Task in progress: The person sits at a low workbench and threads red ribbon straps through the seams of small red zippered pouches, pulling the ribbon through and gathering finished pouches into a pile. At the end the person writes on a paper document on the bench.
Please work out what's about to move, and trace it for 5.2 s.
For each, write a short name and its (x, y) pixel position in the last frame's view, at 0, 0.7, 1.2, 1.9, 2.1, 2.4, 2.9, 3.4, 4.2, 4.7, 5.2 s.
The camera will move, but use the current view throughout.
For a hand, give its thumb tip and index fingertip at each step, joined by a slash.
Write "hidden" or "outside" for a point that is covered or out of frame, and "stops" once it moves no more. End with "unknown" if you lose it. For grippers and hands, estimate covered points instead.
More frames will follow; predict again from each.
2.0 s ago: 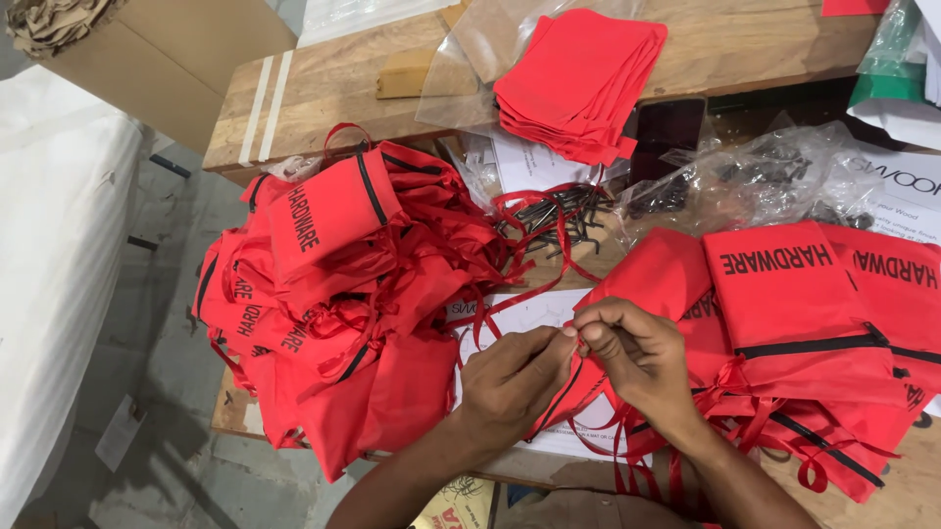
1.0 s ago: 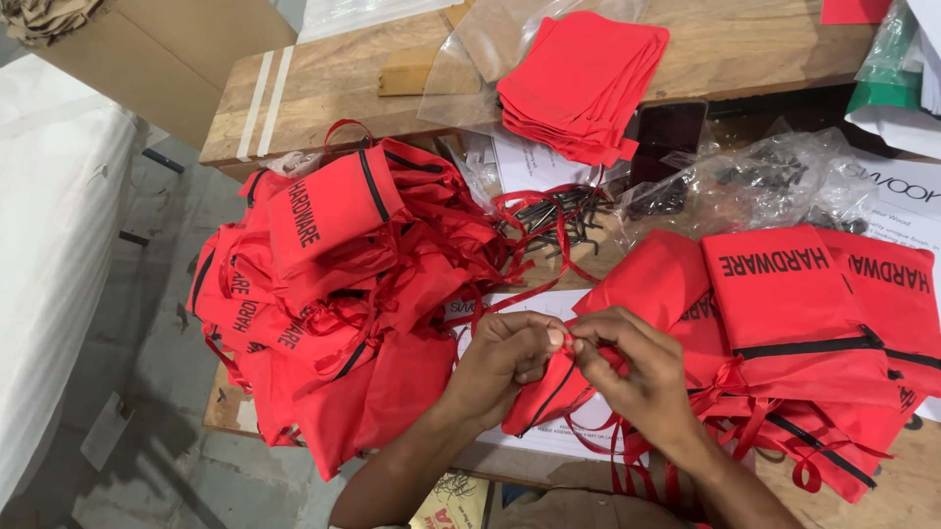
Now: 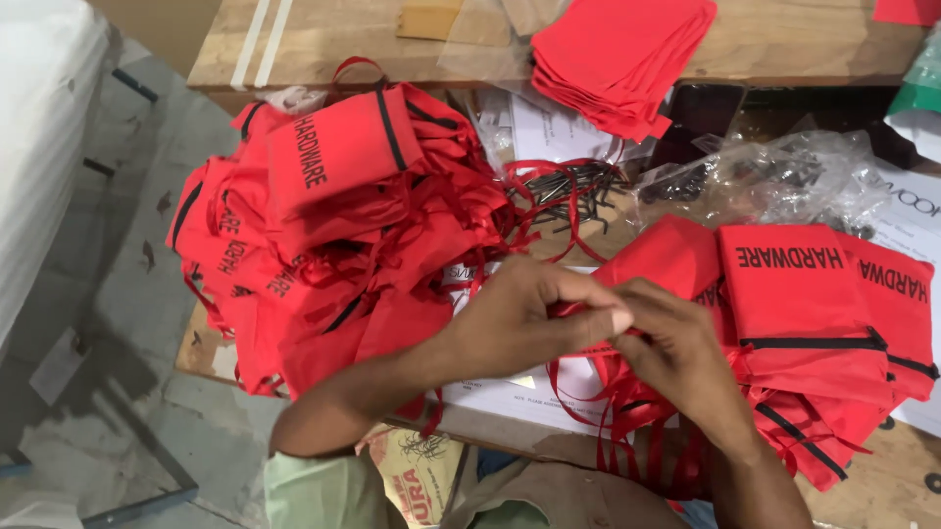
red zippered pouch: (591, 335) outside (931, 288) outside outside outside outside outside outside hidden hidden
red zippered pouch: (662, 260) (662, 260) (662, 260) (733, 274) (725, 272) (685, 241) outside outside outside stops
red zippered pouch: (801, 306) (801, 306) (801, 306) (801, 306) (801, 306) (801, 306) (801, 306) (834, 294) (871, 343) outside outside
red zippered pouch: hidden hidden hidden hidden hidden (810, 297) (810, 297) (810, 297) (782, 322) (770, 333) (846, 369)
left hand: (604, 316)/(613, 314) (527, 337)/(545, 323) (567, 450)/(588, 446) (658, 330)/(690, 283) (633, 291)/(662, 263) (588, 244)/(585, 218) (781, 346)/(805, 325) (751, 353)/(824, 317) (761, 283)/(832, 258) (737, 276)/(749, 228) (834, 334)/(845, 302)
right hand: (616, 337)/(605, 305) outside (892, 369)/(886, 320) outside outside outside (865, 434)/outside outside (851, 350)/(876, 285) outside (815, 384)/(838, 335)

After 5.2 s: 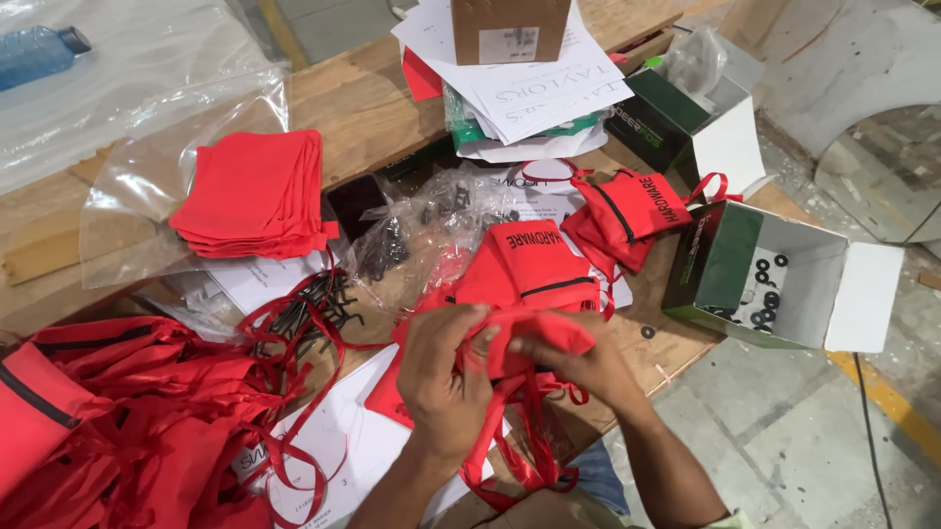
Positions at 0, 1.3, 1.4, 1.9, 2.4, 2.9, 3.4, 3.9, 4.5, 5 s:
green and white box of washers: (767, 275) (783, 314) (775, 316) (771, 281) (764, 239) (724, 243) stops
red zippered pouch: (532, 335) (626, 195) (626, 195) (626, 195) (626, 195) (626, 195) hidden hidden hidden hidden
red zippered pouch: (544, 264) (544, 264) (544, 264) (544, 264) (544, 264) (544, 264) (633, 180) (625, 174) (623, 161) (623, 161)
red zippered pouch: hidden (502, 278) (502, 278) (502, 278) (502, 278) (502, 278) (502, 278) (502, 278) (548, 197) (555, 175)
left hand: (493, 328)/(476, 307) (519, 350)/(518, 327) (519, 351)/(520, 329) (515, 357)/(515, 335) (518, 379)/(517, 351) (499, 388)/(498, 358) (492, 395)/(489, 366) (496, 399)/(493, 369) (497, 410)/(493, 381) (498, 417)/(506, 386)
right hand: (533, 354)/(521, 313) (773, 391)/(762, 380) (768, 392)/(759, 382) (719, 343)/(719, 322) (716, 282)/(721, 276) (573, 317)/(574, 273) (702, 190)/(688, 167) (590, 217)/(591, 199) (592, 181)/(586, 180) (585, 223)/(601, 189)

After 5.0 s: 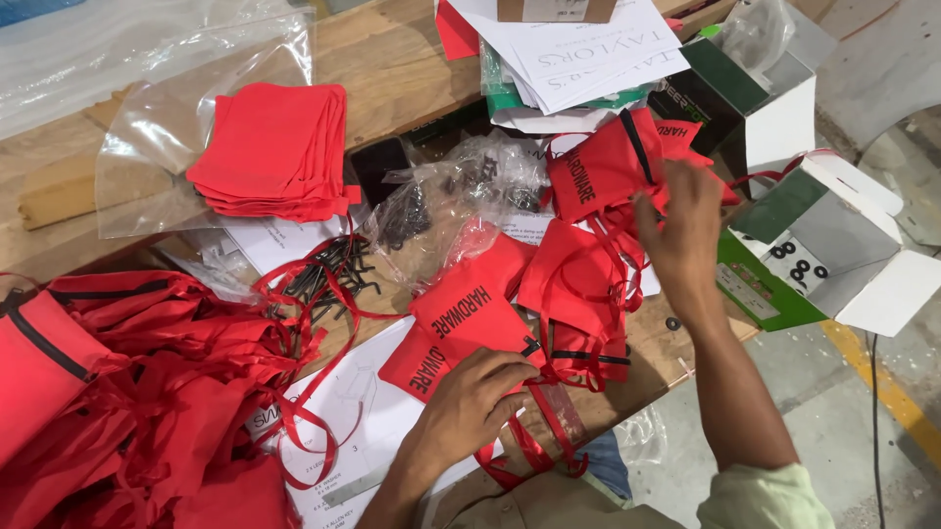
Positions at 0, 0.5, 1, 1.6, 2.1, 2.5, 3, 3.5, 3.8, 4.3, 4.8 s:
red zippered pouch: (573, 276) (606, 201) (622, 185) hidden hidden hidden hidden hidden hidden hidden hidden
red zippered pouch: (588, 348) (588, 348) (596, 303) (637, 194) (604, 204) (604, 204) (604, 204) hidden hidden hidden hidden
red zippered pouch: (473, 316) (473, 316) (473, 316) (473, 316) (477, 331) (507, 284) (629, 257) (651, 253) stops
red zippered pouch: (500, 262) (500, 262) (500, 262) (500, 262) (500, 262) (495, 274) (491, 286) (459, 261) (525, 215) (546, 231) (555, 208)
red zippered pouch: hidden hidden hidden hidden hidden hidden hidden (510, 288) (510, 288) (460, 282) (500, 219)
left hand: (520, 402)/(531, 371) (535, 398)/(543, 371) (587, 365)/(598, 342) (612, 178)/(614, 151) (527, 406)/(515, 350) (518, 306)/(529, 284) (488, 354)/(491, 311) (492, 275)/(505, 245) (573, 260)/(584, 241) (463, 335)/(461, 309) (556, 258)/(566, 246)
right hand: (626, 209)/(648, 174) (629, 190)/(627, 163) (644, 186)/(653, 153) (583, 282)/(590, 237) (557, 283)/(562, 261) (558, 317)/(584, 255) (626, 278)/(635, 274) (625, 295)/(674, 252) (557, 262)/(566, 240) (543, 255)/(577, 263) (539, 282)/(560, 241)

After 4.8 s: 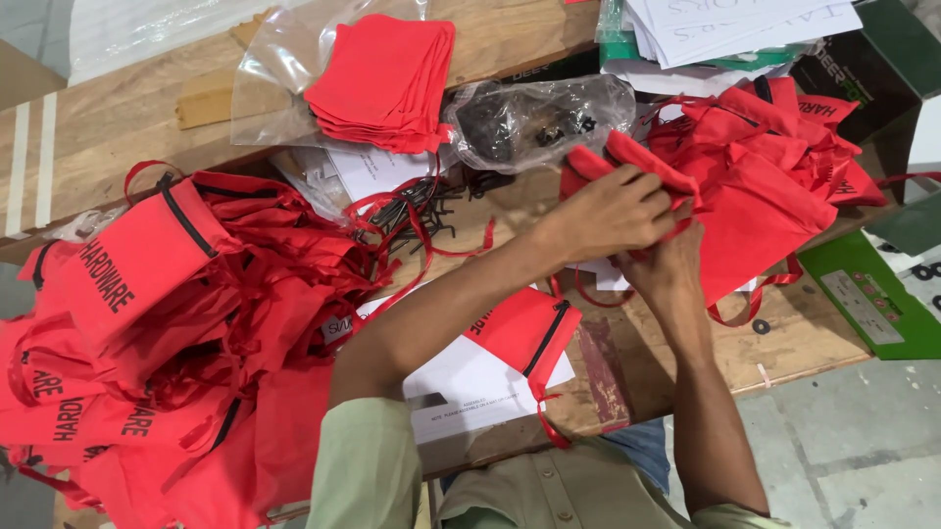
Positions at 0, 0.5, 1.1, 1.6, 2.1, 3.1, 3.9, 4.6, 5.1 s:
red zippered pouch: (757, 228) (757, 228) (757, 228) (757, 228) (757, 228) (673, 243) (586, 311) (608, 292) (629, 299)
red zippered pouch: (654, 169) (639, 193) (683, 209) (570, 278) (564, 268) (533, 264) hidden hidden hidden
red zippered pouch: (591, 173) (600, 212) (623, 236) (554, 279) (548, 257) (519, 253) hidden hidden hidden
red zippered pouch: (522, 331) (507, 331) (541, 261) (544, 271) (536, 263) (498, 257) hidden hidden hidden
red zippered pouch: hidden hidden hidden hidden hidden (728, 167) (728, 167) (728, 167) (773, 106)
left hand: (643, 224)/(658, 212) (478, 354)/(535, 325) (541, 292)/(534, 285) (586, 345)/(586, 324) (568, 305)/(543, 281) (550, 300)/(533, 300) (592, 365)/(562, 283) (608, 304)/(585, 252) (600, 315)/(578, 259)
right hand: (619, 247)/(652, 207) (601, 233)/(639, 238) (626, 273)/(644, 272) (584, 360)/(579, 296) (710, 212)/(778, 94) (737, 254)/(726, 198) (632, 287)/(598, 261) (721, 174)/(829, 97) (804, 117)/(829, 73)

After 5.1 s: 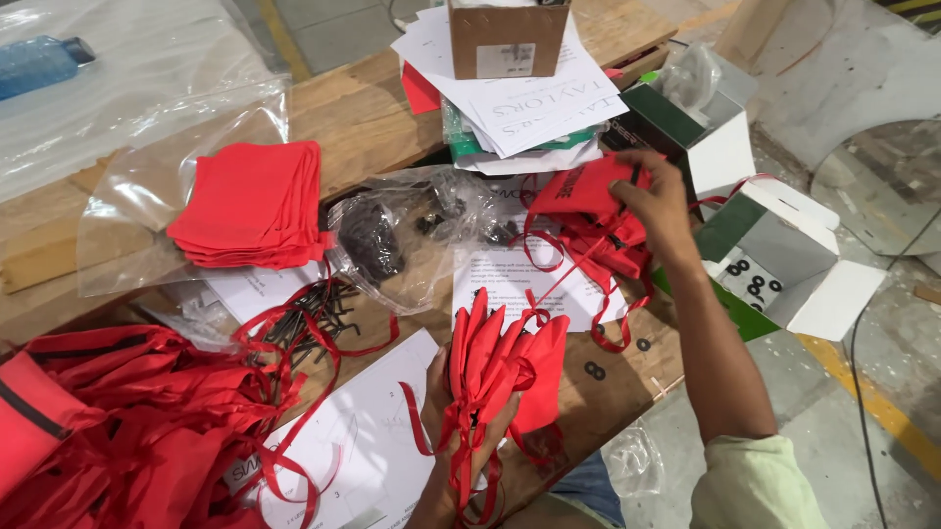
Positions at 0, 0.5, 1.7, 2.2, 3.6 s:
red zippered pouch: (532, 370) (538, 379) outside hidden hidden
bunch of red zippered pouches: (485, 360) (485, 367) (322, 477) outside outside
red zippered pouch: (588, 188) (575, 210) (488, 330) (314, 416) (349, 406)
left hand: (514, 391)/(481, 344) (515, 407)/(451, 358) outside outside outside
right hand: (612, 192)/(617, 159) (584, 203)/(653, 161) (461, 323)/(461, 285) (317, 462)/(320, 435) outside

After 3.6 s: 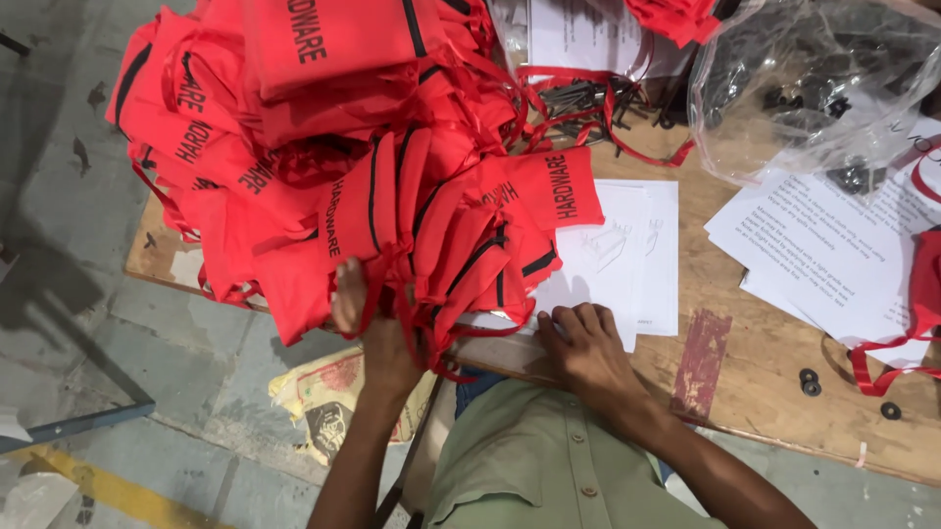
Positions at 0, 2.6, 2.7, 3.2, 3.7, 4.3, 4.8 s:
small bunch of red zippered pouches: hidden outside outside (875, 159) (384, 29) (334, 171) (334, 171)
right hand: (547, 354)/(542, 314) outside outside unknown

